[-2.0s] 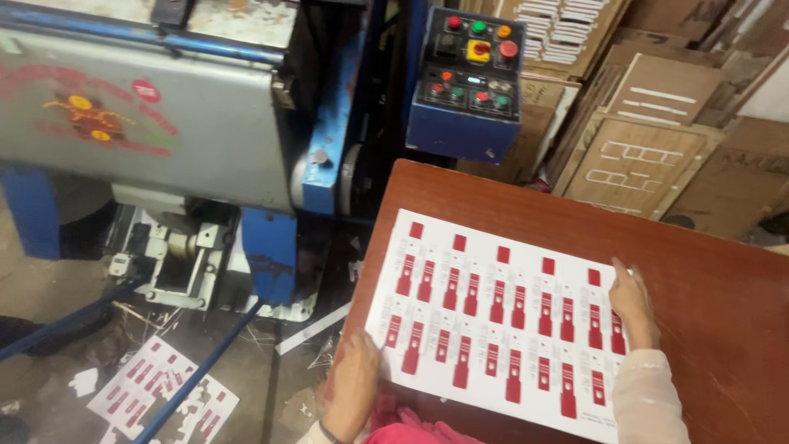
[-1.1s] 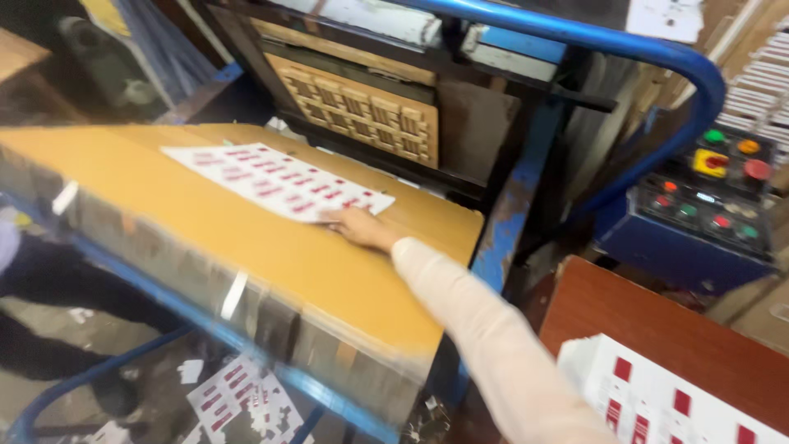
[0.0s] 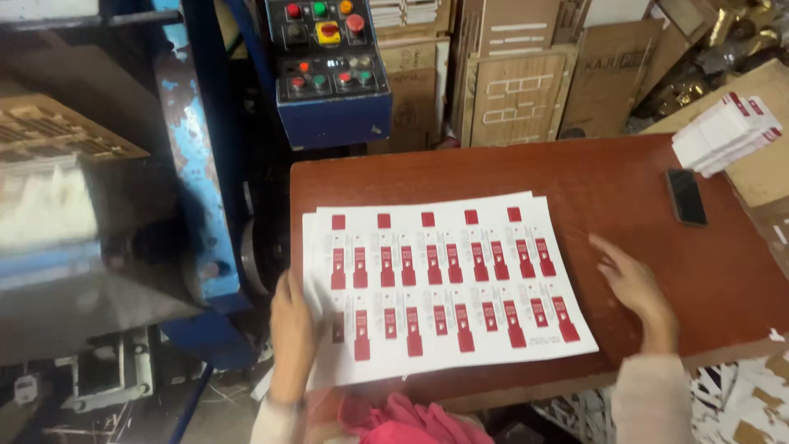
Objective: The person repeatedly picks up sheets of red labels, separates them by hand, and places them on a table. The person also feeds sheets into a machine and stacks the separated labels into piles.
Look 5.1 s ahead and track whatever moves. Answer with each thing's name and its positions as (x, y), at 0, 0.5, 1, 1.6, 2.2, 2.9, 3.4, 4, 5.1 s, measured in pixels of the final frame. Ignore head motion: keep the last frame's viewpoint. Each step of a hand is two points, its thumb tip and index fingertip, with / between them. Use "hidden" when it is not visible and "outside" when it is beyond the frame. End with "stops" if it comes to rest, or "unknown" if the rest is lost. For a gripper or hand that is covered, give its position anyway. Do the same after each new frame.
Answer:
white sheet of red labels: (441, 284) (434, 283) (358, 239) (358, 239) hidden hidden hidden hidden hidden
white sheet of red labels: hidden hidden hidden outside (423, 260) (419, 271) (349, 228) (349, 228) hidden
white sheet of red labels: hidden hidden hidden hidden outside hidden hidden outside (438, 277)
left hand: (333, 324)/(293, 276) (322, 366)/(307, 333) (285, 319)/(266, 290) (215, 322)/(250, 295) (324, 298)/(316, 273) (315, 362)/(305, 331) (292, 332)/(272, 293) (214, 313)/(257, 289) (327, 364)/(305, 325)
right hand: (600, 272)/(593, 243) (529, 201)/(524, 189) (332, 91)/(335, 81) (4, 177)/outside (591, 314)/(562, 301) (524, 194)/(518, 186) (356, 111)/(357, 109) outside (544, 209)/(543, 187)

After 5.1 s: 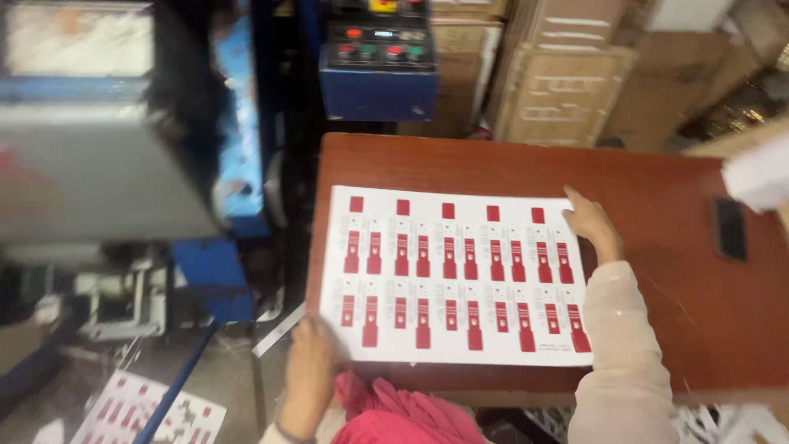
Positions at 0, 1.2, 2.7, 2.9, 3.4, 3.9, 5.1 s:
white sheet of red labels: (454, 275) (399, 204) hidden hidden hidden hidden hidden
white sheet of red labels: hidden outside (438, 260) (439, 263) (452, 257) (454, 265) (449, 261)
left hand: (335, 355)/(315, 314) (291, 316)/(292, 301) (325, 347)/(307, 305) (334, 353)/(309, 307) (383, 295)/(349, 249) (374, 247)/(344, 221) (336, 247)/(318, 237)
right hand: (570, 212)/(570, 189) (9, 196)/outside (542, 194)/(545, 180) (513, 200)/(536, 177) (390, 245)/(401, 213) (401, 244)/(402, 219) (390, 246)/(397, 214)

